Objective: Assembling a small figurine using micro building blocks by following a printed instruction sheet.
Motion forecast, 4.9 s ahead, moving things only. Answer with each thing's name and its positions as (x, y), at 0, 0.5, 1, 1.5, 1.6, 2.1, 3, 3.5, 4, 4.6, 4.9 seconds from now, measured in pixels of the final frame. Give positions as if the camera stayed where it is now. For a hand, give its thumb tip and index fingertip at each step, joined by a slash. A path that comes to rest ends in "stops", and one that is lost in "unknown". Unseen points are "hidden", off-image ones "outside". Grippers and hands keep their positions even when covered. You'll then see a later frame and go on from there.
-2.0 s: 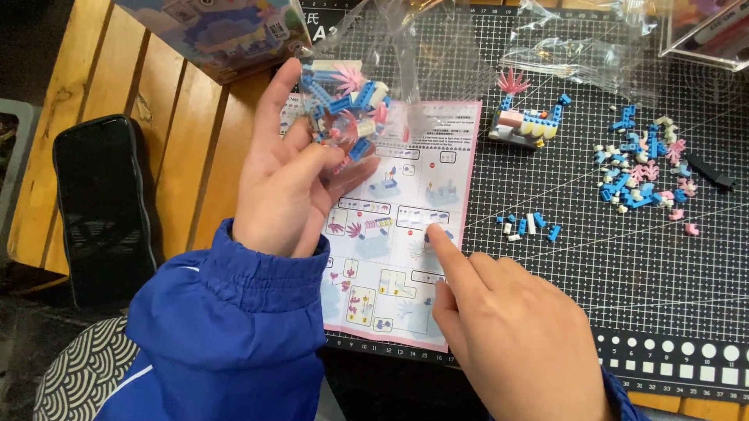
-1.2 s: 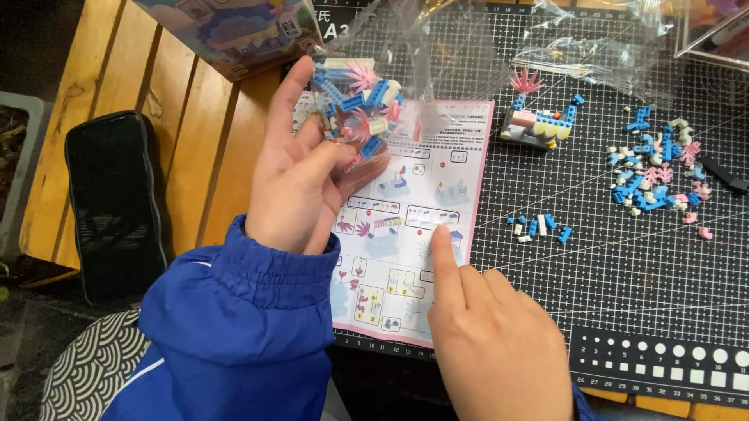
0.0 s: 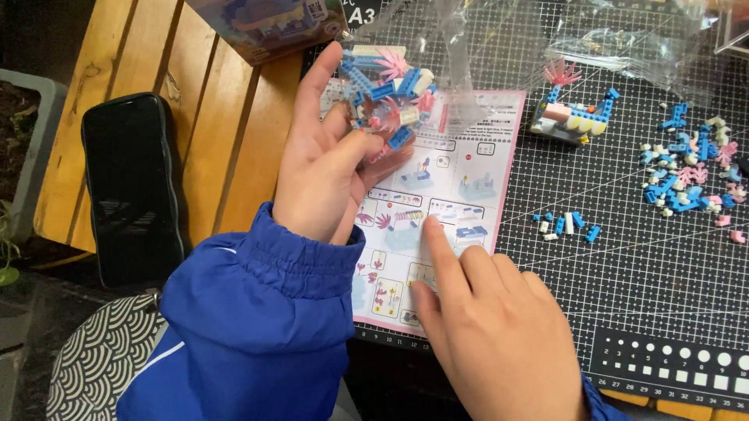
left hand: (382, 137)/(336, 48) (383, 139)/(337, 48) (383, 139)/(335, 49) (374, 148)/(327, 51) (369, 152)/(323, 53) stops
right hand: (416, 284)/(429, 221) (421, 288)/(452, 221) (453, 303)/(476, 228) (455, 292)/(463, 229) (498, 278)/(497, 238) (685, 204)/(682, 198) (661, 197)/(664, 197) (653, 197)/(656, 189) (703, 173)/(691, 175) outside (692, 231)/(682, 218)

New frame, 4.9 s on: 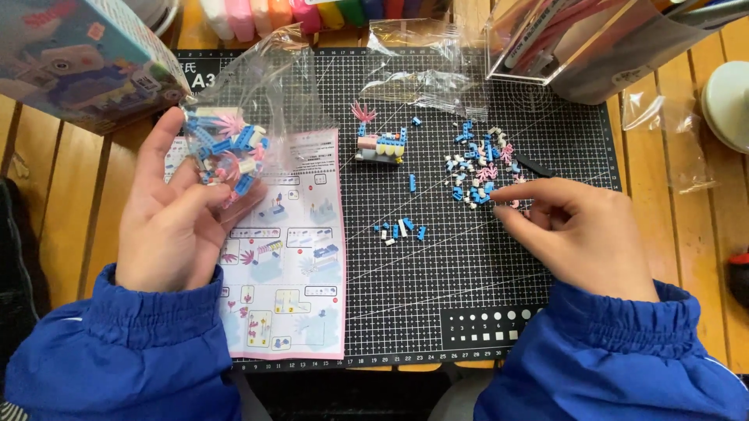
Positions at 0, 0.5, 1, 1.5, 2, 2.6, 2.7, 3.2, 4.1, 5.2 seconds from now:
clear plastic bag of micro blocks: (243, 122) (243, 122) (251, 124) (264, 127) (264, 127) (263, 127) (266, 125) (312, 129) (386, 227) (384, 233)
long narrow blue brick: (412, 182) (412, 182) (412, 182) (422, 179) (421, 196) (418, 209) stops
small narrow blue brick: hidden (482, 209) (420, 202) (414, 215) stops
wide blue brick: hidden hidden hidden hidden hidden hidden hidden hidden (355, 240) (376, 251)
left hand: (226, 191)/(179, 113) (228, 190)/(180, 112) (231, 188)/(183, 113) (242, 186)/(193, 113) (242, 185)/(192, 112) (241, 187)/(192, 111) (242, 187)/(193, 111) (265, 199)/(215, 106) (306, 260)/(309, 163) (320, 258)/(325, 176)
right hand: (501, 209)/(494, 200) (501, 219)/(494, 207) (434, 211)/(439, 215) (431, 191)/(431, 169) (436, 206)/(429, 185) (433, 214)/(427, 197) (438, 207)/(433, 195) (471, 184)/(468, 168) (425, 261)/(399, 258) (403, 235)/(399, 243)

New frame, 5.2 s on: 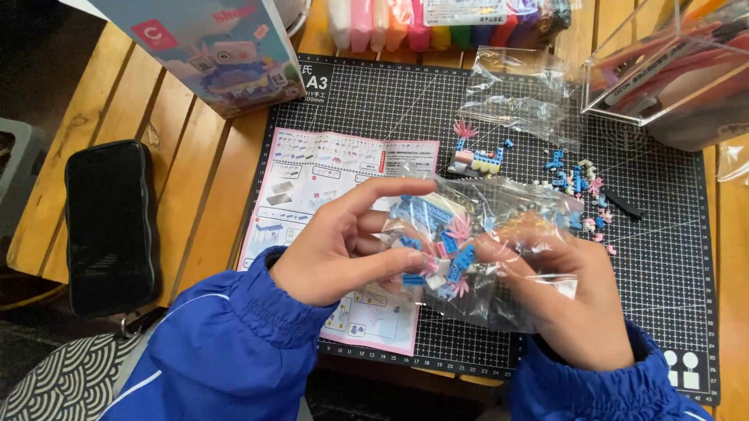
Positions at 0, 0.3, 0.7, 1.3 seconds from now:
clear plastic bag of micro blocks: (474, 246) (426, 201) (346, 121) (336, 112)
wide blue brick: (461, 262) (553, 219) (502, 272) (530, 254)
left hand: (419, 259)/(430, 185) (384, 220)/(377, 147) (319, 155)/(297, 98) (314, 146)/(286, 87)
right hand: (488, 251)/(480, 258) (567, 220)/(563, 225) (514, 268)/(517, 275) (598, 223)/(584, 231)

